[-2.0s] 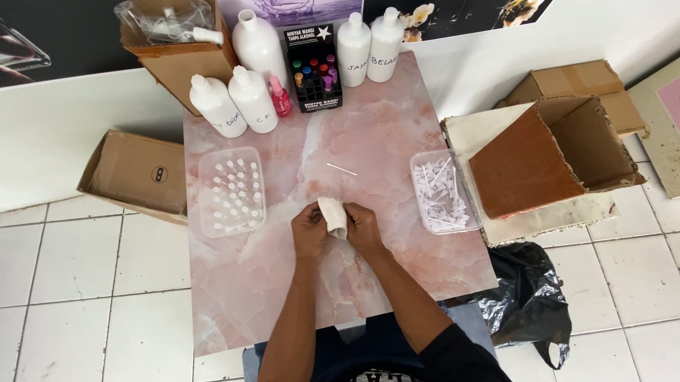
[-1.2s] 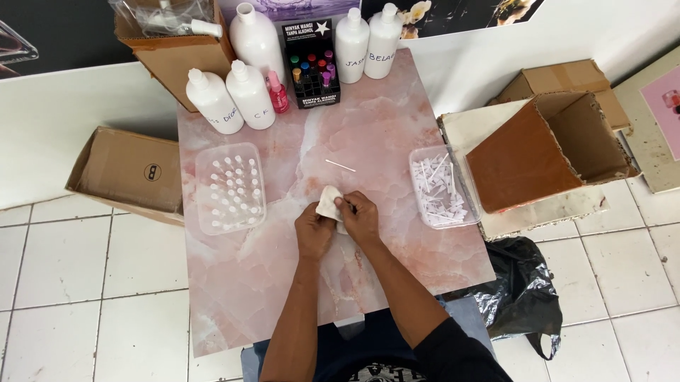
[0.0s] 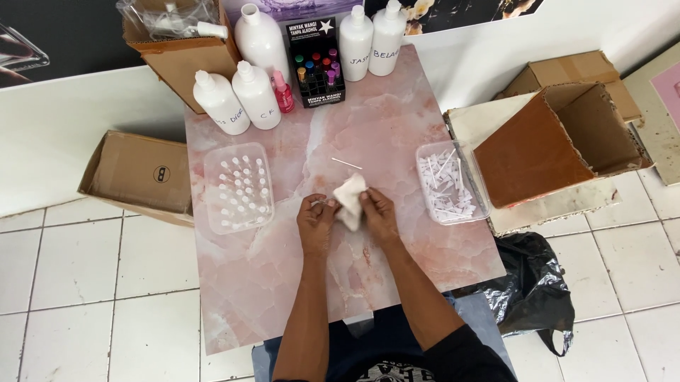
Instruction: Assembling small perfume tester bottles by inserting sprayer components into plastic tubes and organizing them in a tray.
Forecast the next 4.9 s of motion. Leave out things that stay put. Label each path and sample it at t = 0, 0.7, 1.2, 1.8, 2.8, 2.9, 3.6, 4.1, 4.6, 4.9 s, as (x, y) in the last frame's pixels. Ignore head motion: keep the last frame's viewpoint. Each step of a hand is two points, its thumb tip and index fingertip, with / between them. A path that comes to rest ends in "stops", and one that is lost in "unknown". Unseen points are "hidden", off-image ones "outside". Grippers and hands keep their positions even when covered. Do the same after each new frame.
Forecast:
white cloth: (350, 199) (329, 195) (339, 198) (338, 199) (342, 197) (345, 196) (337, 200) (339, 200) (341, 202) (334, 191)
left hand: (333, 200)/(325, 197) (318, 207)/(326, 200) (337, 201)/(345, 215) (332, 200)/(339, 208) (338, 206)/(337, 201) (336, 204)/(333, 197) (333, 198)/(327, 193) (341, 205)/(331, 194) (339, 205)/(330, 192) (335, 202)/(326, 197)
right hand: (362, 194)/(354, 187) (333, 212)/(332, 196) (351, 196)/(348, 209) (343, 205)/(340, 198) (351, 191)/(346, 203) (358, 186)/(350, 200) (343, 205)/(332, 198) (344, 198)/(339, 200) (347, 194)/(342, 199) (348, 199)/(340, 186)

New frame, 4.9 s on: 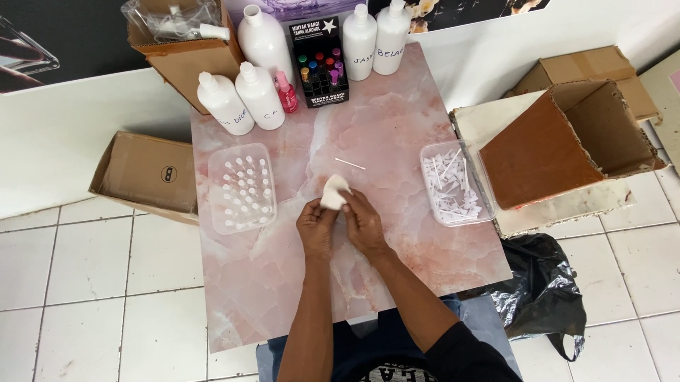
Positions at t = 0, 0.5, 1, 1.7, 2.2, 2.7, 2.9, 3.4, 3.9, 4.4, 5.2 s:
white cloth: (335, 193) (338, 194) (332, 202) (341, 204) (345, 208) (347, 203) (340, 204) (353, 204) (343, 206) (335, 193) (358, 192)
left hand: (336, 204)/(327, 199) (331, 201)/(337, 209) (327, 203)/(337, 214) (341, 206)/(339, 196) (343, 208)/(336, 197) (343, 204)/(337, 197) (338, 204)/(330, 194) (336, 205)/(325, 192) (340, 205)/(336, 197) (332, 200)/(331, 198) (327, 203)/(329, 197)
right hand: (349, 200)/(341, 187) (347, 204)/(338, 193) (341, 209)/(337, 198) (343, 205)/(339, 191) (346, 199)/(340, 201) (351, 194)/(342, 198) (340, 204)/(336, 202) (369, 186)/(354, 197) (343, 196)/(340, 198) (341, 203)/(335, 193) (367, 194)/(358, 191)

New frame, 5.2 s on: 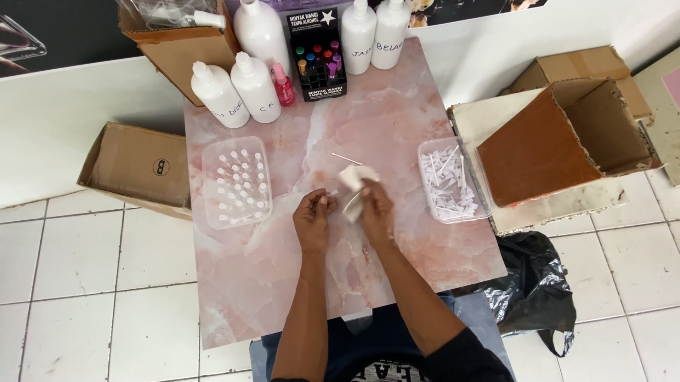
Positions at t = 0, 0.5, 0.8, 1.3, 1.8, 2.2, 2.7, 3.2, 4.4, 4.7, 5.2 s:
white cloth: (356, 188) (329, 216) (327, 208) (334, 210) (330, 204) (325, 198) (328, 198) (342, 194) stops
white cotton swab: (346, 158) (346, 158) (346, 158) (346, 158) (346, 158) (346, 158) (346, 158) (347, 158) (344, 194) stops
left hand: (324, 198)/(326, 192) (332, 206)/(331, 200) (343, 210)/(333, 198) (338, 204)/(332, 195) (337, 202)/(333, 199) (337, 200)/(333, 197) (327, 201)/(327, 194) (318, 200)/(316, 189) (335, 200)/(335, 186) stops
right hand: (365, 189)/(356, 187) (334, 197)/(332, 193) (339, 192)/(332, 191) (341, 198)/(339, 190) (336, 199)/(336, 192) (331, 192)/(339, 192) (340, 191)/(340, 196) (356, 167)/(358, 156) (357, 190)/(353, 191) stops

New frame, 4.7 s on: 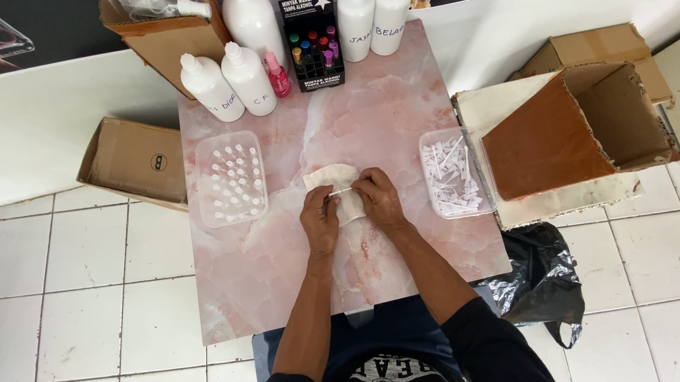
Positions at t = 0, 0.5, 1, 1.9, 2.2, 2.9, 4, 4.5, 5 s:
right hand: (356, 183)/(353, 186) (358, 183)/(351, 188) (355, 184)/(351, 188) (356, 183)/(350, 189) (356, 183)/(352, 181) (360, 182)/(359, 169) (360, 183)/(359, 172) (350, 175)/(345, 169) (347, 181)/(348, 177)

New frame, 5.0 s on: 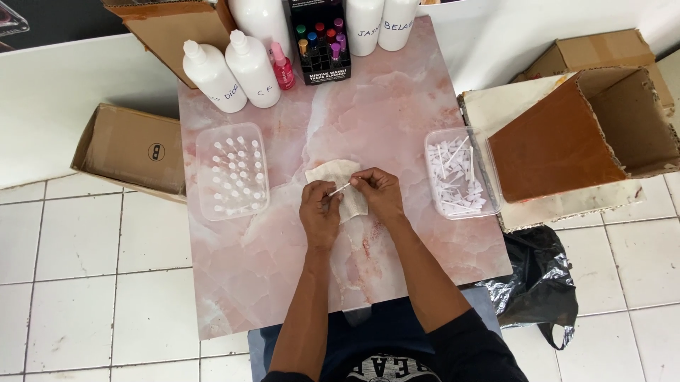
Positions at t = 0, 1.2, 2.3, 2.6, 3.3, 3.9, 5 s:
left hand: (339, 194)/(335, 184) (327, 188)/(329, 185) (328, 188)/(329, 183) (328, 189)/(327, 181) (317, 186)/(324, 183) (321, 191)/(315, 173) (323, 188)/(326, 176)
right hand: (351, 178)/(352, 174) (346, 189)/(351, 184) (344, 190)/(339, 189) (344, 191)/(340, 191) (346, 190)/(342, 190) stops

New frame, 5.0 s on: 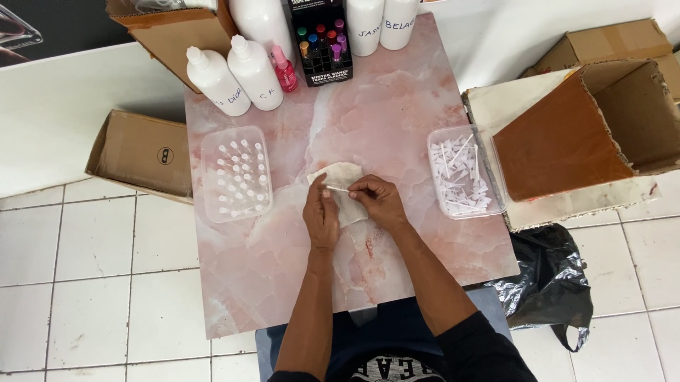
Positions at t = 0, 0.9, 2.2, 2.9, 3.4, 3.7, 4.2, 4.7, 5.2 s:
left hand: (325, 190)/(328, 178) (326, 190)/(336, 189) (332, 187)/(336, 196) (327, 193)/(328, 174) (320, 189)/(328, 181) (320, 187)/(329, 184) (332, 189)/(336, 185) (328, 193)/(332, 178) (322, 186)/(333, 189)

